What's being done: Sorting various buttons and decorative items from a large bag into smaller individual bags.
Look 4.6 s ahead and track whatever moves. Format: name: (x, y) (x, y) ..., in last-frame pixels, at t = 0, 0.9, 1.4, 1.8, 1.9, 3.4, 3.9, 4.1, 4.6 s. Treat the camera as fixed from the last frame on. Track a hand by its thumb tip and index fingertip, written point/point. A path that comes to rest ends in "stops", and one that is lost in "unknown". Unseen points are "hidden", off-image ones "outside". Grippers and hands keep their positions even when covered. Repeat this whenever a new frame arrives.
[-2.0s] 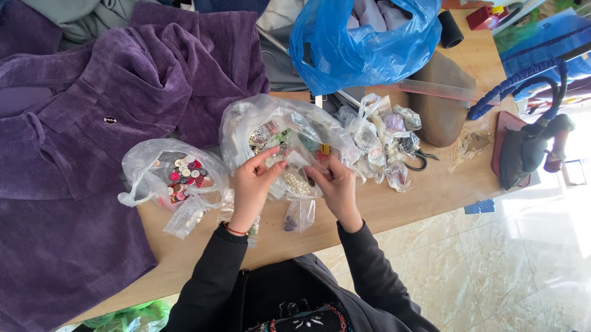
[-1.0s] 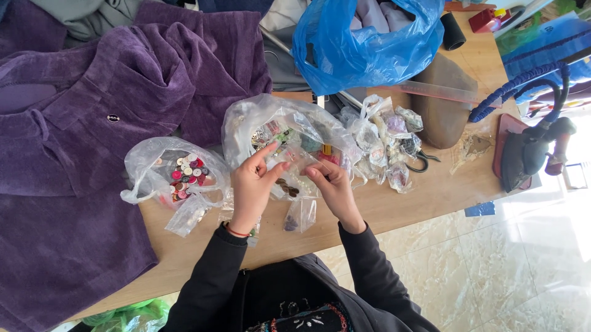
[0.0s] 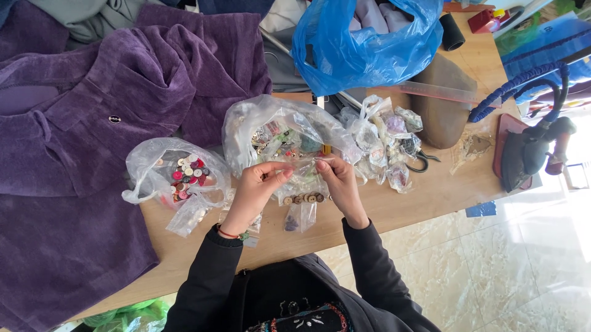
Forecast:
small clear zip bag for brown buttons: (303, 183) (304, 170) (298, 173) (295, 168) (295, 168) (292, 165) (298, 169) (299, 169) (312, 180)
left hand: (293, 170)/(295, 167) (289, 171)/(291, 170) (294, 175)/(294, 170) (295, 173)/(294, 177) (294, 173)/(292, 177) (300, 178)/(292, 190) (307, 183)/(299, 196) (305, 184)/(300, 197) (310, 188)/(303, 169)
right hand: (317, 161)/(315, 173) (318, 164)/(322, 147) (290, 179)/(306, 178) (299, 176)/(299, 177) (298, 178)/(297, 176) (300, 179)/(302, 189) (314, 181)/(312, 194) (323, 181)/(328, 192) (326, 191)/(335, 201)

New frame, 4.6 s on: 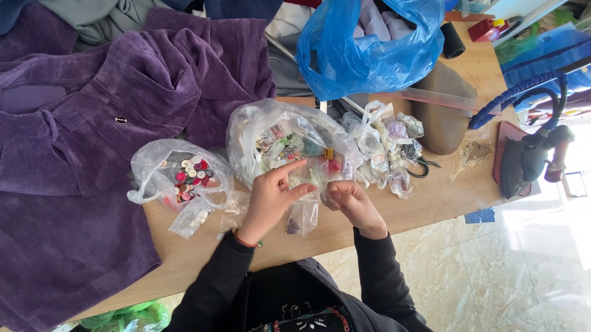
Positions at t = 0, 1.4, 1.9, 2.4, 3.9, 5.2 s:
small clear zip bag for brown buttons: (316, 183) (303, 208) (302, 212) (304, 210) (284, 171) (291, 193)
left hand: (314, 190)/(307, 171) (302, 201)/(287, 210) (309, 212)/(286, 212) (314, 201)/(291, 212) (290, 179)/(275, 195) (301, 199)/(294, 188)
right hand: (329, 193)/(338, 203) (304, 203)/(306, 204) (306, 195)/(306, 200) (331, 182)/(312, 191) (304, 220)/(310, 213) (301, 194)/(305, 192)

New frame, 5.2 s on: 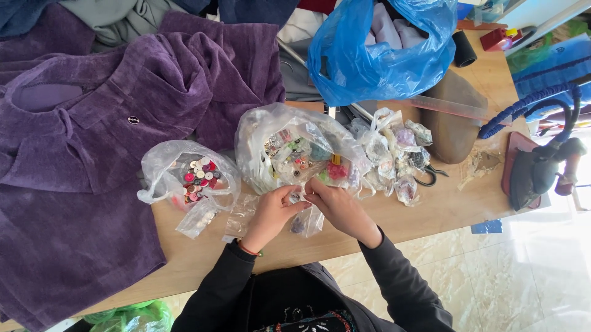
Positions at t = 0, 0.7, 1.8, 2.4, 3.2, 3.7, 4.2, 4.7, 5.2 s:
small clear zip bag for brown buttons: (297, 196) (301, 195) (307, 208) (307, 208) (298, 192) (292, 203) (287, 214) (284, 213) (299, 179)
handful of brown buttons: hidden hidden (327, 207) hidden hidden (276, 204) (272, 208) (279, 195) (287, 182)
left hand: (307, 203)/(300, 192) (304, 199)/(300, 194) (305, 195)/(303, 196) (307, 192)/(304, 192) (293, 183)/(293, 183) (280, 183)/(289, 186) (267, 189)/(280, 190) (266, 170)/(279, 184) (254, 186)/(253, 168)
right hand: (308, 198)/(312, 196) (307, 216)/(303, 219) (330, 198)/(314, 191) (360, 175)/(322, 181) (306, 185)/(300, 186) (297, 205)/(293, 193) (291, 210)/(279, 189) (288, 210)/(276, 188) (320, 173)/(314, 149)

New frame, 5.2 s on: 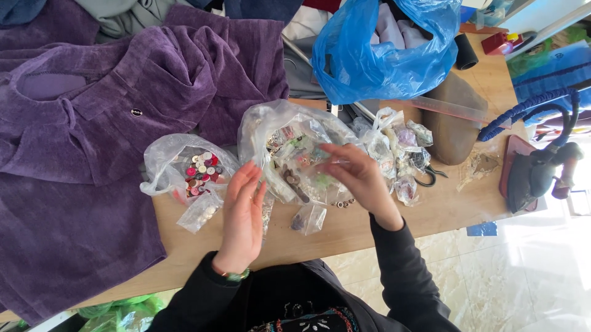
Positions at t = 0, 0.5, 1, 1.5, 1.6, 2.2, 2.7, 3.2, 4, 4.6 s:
small clear zip bag for brown buttons: (303, 175) (303, 179) (305, 180) (303, 186) (302, 187) (302, 185) (302, 186) (307, 206) (270, 204) (271, 210)
handful of brown buttons: (291, 178) (295, 175) (299, 185) (301, 197) (299, 199) (297, 194) (301, 192) (307, 209) (272, 208) hidden
left hand: (257, 181)/(257, 164) (293, 187)/(289, 174) (295, 180)/(290, 174) (298, 175)/(299, 163) (293, 171)/(300, 167) (290, 172)/(295, 167) (291, 171)/(293, 163) (296, 196)/(304, 197) (269, 194)/(267, 193) (270, 202)/(268, 202)
right hand: (324, 170)/(319, 146) (338, 172)/(335, 159) (331, 174)/(359, 142) (320, 181)/(328, 160) (319, 179)/(322, 166) (317, 185)/(321, 157) (307, 171)/(306, 174) (318, 181)/(310, 190) (307, 171)/(301, 166) (285, 171)/(284, 163)

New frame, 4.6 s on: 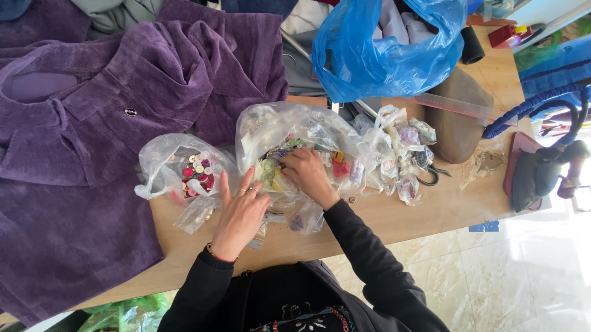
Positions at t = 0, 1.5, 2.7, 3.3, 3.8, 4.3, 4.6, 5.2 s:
small clear zip bag for brown buttons: (271, 210) (266, 213) (263, 199) (272, 205) (273, 205) (273, 206) (273, 205) (287, 204)
left hand: (269, 202)/(267, 202) (263, 207)/(260, 210) (263, 186)/(261, 185) (272, 198)/(269, 201) (274, 198)/(269, 200) (273, 199)/(269, 201) (271, 199)/(267, 202) (282, 197)/(278, 199)
right hand: (285, 170)/(284, 162) (289, 183)/(276, 167) (265, 158)/(271, 136) (292, 175)/(296, 173) (284, 175)/(294, 164) (277, 176)/(286, 171) (291, 168)/(292, 166) (362, 206)/(361, 208)

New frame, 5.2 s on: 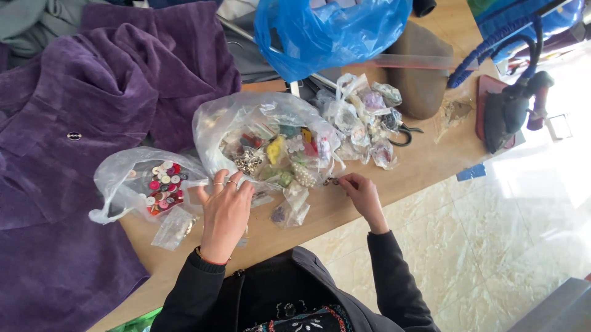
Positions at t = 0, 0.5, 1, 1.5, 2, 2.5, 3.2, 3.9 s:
small clear zip bag for brown buttons: (259, 196) (251, 185) (229, 173) (223, 178) (217, 172) (212, 177) (222, 179) (200, 172)
handful of brown buttons: hidden hidden (231, 174) (224, 177) (220, 174) (216, 179) (225, 181) (207, 175)
left hand: (252, 190)/(249, 193) (240, 183)/(239, 188) (214, 165)/(219, 166) (204, 167)/(213, 166) (194, 173)/(206, 169) (188, 178)/(200, 174) (208, 177)/(218, 174) (180, 172)/(189, 164)
right hand: (339, 181)/(339, 183) (323, 170)/(325, 163) (231, 139)/(241, 118) (273, 168)/(272, 165) (254, 146)/(259, 148) (240, 148)/(248, 141) (338, 180)/(341, 176) (251, 182)/(232, 169)

